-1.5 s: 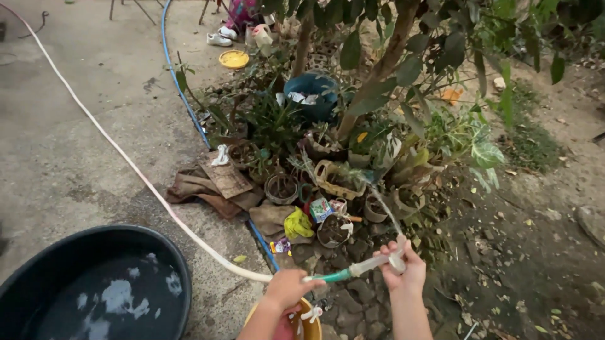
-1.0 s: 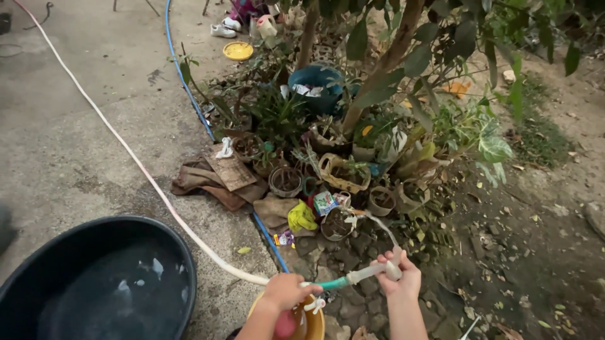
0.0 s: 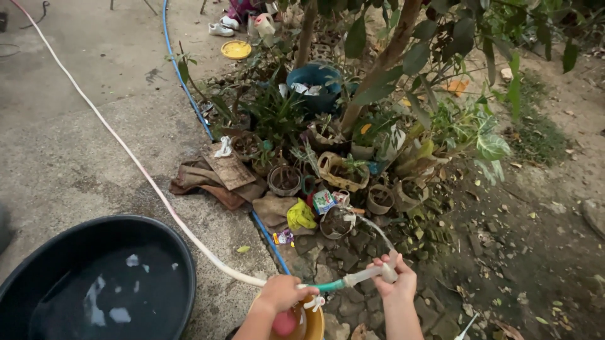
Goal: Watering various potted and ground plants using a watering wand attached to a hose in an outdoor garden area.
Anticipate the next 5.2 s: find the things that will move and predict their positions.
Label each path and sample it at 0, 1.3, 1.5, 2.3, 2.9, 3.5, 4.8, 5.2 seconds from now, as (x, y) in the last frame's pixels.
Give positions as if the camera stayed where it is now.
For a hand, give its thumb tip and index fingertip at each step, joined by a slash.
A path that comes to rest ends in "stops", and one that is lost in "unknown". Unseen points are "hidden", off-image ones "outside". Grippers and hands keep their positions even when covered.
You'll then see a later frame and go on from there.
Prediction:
white hose with green and clear watering wand: (350, 280) (365, 246) (357, 225) (347, 222) (354, 218) (350, 223) (374, 227) (381, 226)
left hand: (321, 289)/(299, 300) (334, 256)/(310, 268) (331, 238)/(308, 252) (323, 238)/(301, 253) (327, 233)/(307, 248) (325, 237)/(304, 251) (343, 230)/(319, 241) (351, 228)/(325, 240)
right hand: (397, 257)/(392, 252) (417, 217)/(416, 211) (404, 190)/(399, 178) (392, 181)/(388, 172) (402, 179)/(397, 169) (399, 187)/(397, 177) (435, 207)/(429, 201) (444, 207)/(438, 204)

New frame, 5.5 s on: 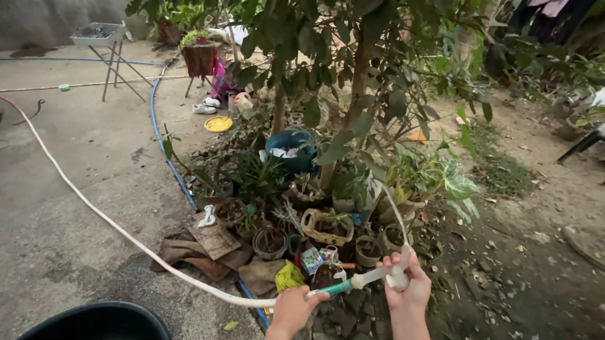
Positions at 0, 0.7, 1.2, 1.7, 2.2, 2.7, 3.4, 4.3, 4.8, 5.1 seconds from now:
white hose with green and clear watering wand: (357, 281) (359, 284) (367, 278) (376, 276) (375, 277) (377, 279) (391, 271) (399, 247) (383, 262) (373, 280)
left hand: (329, 288)/(307, 304) (330, 292)/(307, 307) (338, 286)/(315, 302) (346, 287)/(322, 301) (345, 290)/(322, 308) (346, 291)/(324, 305) (362, 283)/(342, 299) (375, 257)/(350, 269) (355, 275)/(334, 287) (350, 298)/(331, 315)
right hand: (412, 253)/(406, 250) (412, 255)/(406, 251) (423, 250)/(416, 248) (429, 246)/(423, 246) (424, 251)/(422, 247) (426, 249)/(424, 247) (445, 244)/(441, 239) (445, 220)/(441, 221) (428, 234)/(424, 228) (401, 243)/(400, 244)

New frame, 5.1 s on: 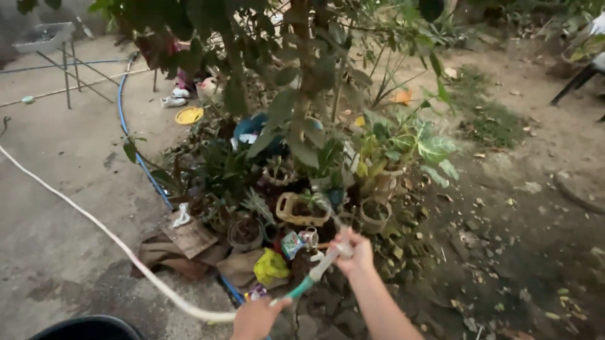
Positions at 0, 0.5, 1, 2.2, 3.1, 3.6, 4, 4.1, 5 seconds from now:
white hose with green and clear watering wand: (316, 274) (366, 257) (410, 273) (425, 283) (418, 289) (420, 288) (420, 292) (421, 293) (421, 246)
left hand: (289, 297)/(271, 317) (346, 280)/(324, 297) (389, 295)/(369, 312) (397, 295)/(375, 311) (391, 302)/(371, 317) (393, 301)/(372, 315) (393, 304)/(374, 318) (393, 304)/(374, 319) (388, 254)/(367, 265)
right hand: (347, 230)/(345, 231) (397, 217)/(394, 210) (440, 234)/(438, 229) (470, 250)/(466, 248) (458, 253)/(456, 253) (462, 253)/(454, 250) (462, 258)/(459, 259) (462, 259)/(459, 259) (478, 213)/(471, 208)

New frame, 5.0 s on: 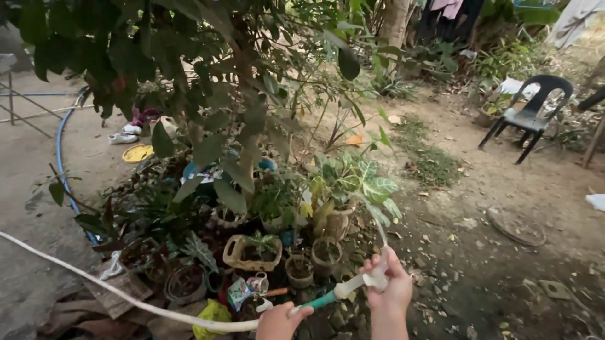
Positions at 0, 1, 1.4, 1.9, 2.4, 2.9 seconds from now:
white hose with green and clear watering wand: (341, 291) (340, 301) (337, 304) (343, 303) (352, 297) (348, 296)
right hand: (391, 254)/(386, 249) (388, 262)/(381, 259) (383, 264)/(377, 259) (394, 267)/(388, 260) (408, 262)/(401, 262) (401, 261)/(396, 257)

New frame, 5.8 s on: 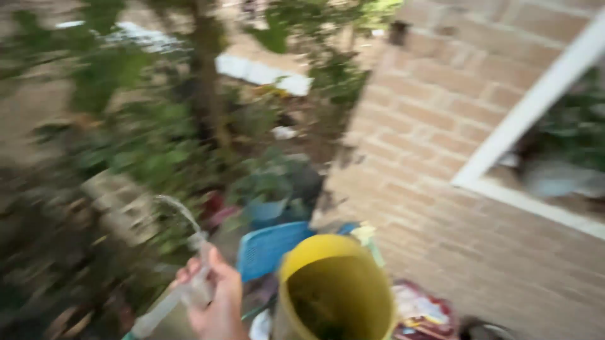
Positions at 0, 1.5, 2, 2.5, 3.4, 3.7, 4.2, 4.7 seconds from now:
white hose with green and clear watering wand: (144, 327) (388, 303) outside outside outside outside outside outside
right hand: (213, 252)/(206, 256) (447, 288)/(449, 286) outside outside outside outside outside outside

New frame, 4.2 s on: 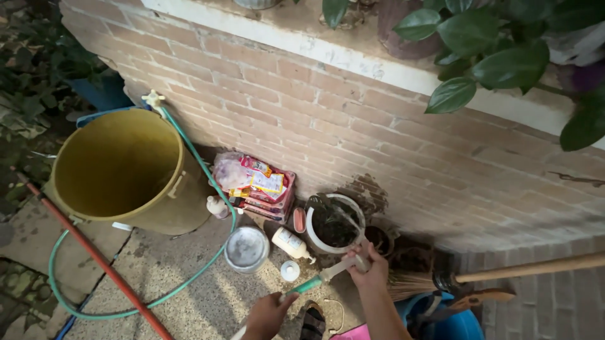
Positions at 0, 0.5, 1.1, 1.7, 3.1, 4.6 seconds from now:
white hose with green and clear watering wand: (326, 275) (316, 278) (328, 272) (351, 233) (341, 253) (362, 280)
left hand: (298, 293)/(282, 314) (289, 297)/(272, 317) (299, 285)/(280, 303) (321, 245)/(302, 252) (321, 265)/(312, 278) (339, 283)/(324, 299)
right hand: (368, 244)/(364, 244) (356, 248)/(349, 245) (374, 254)/(367, 253) (390, 222)/(388, 222) (371, 225)/(365, 226) (398, 264)/(395, 263)

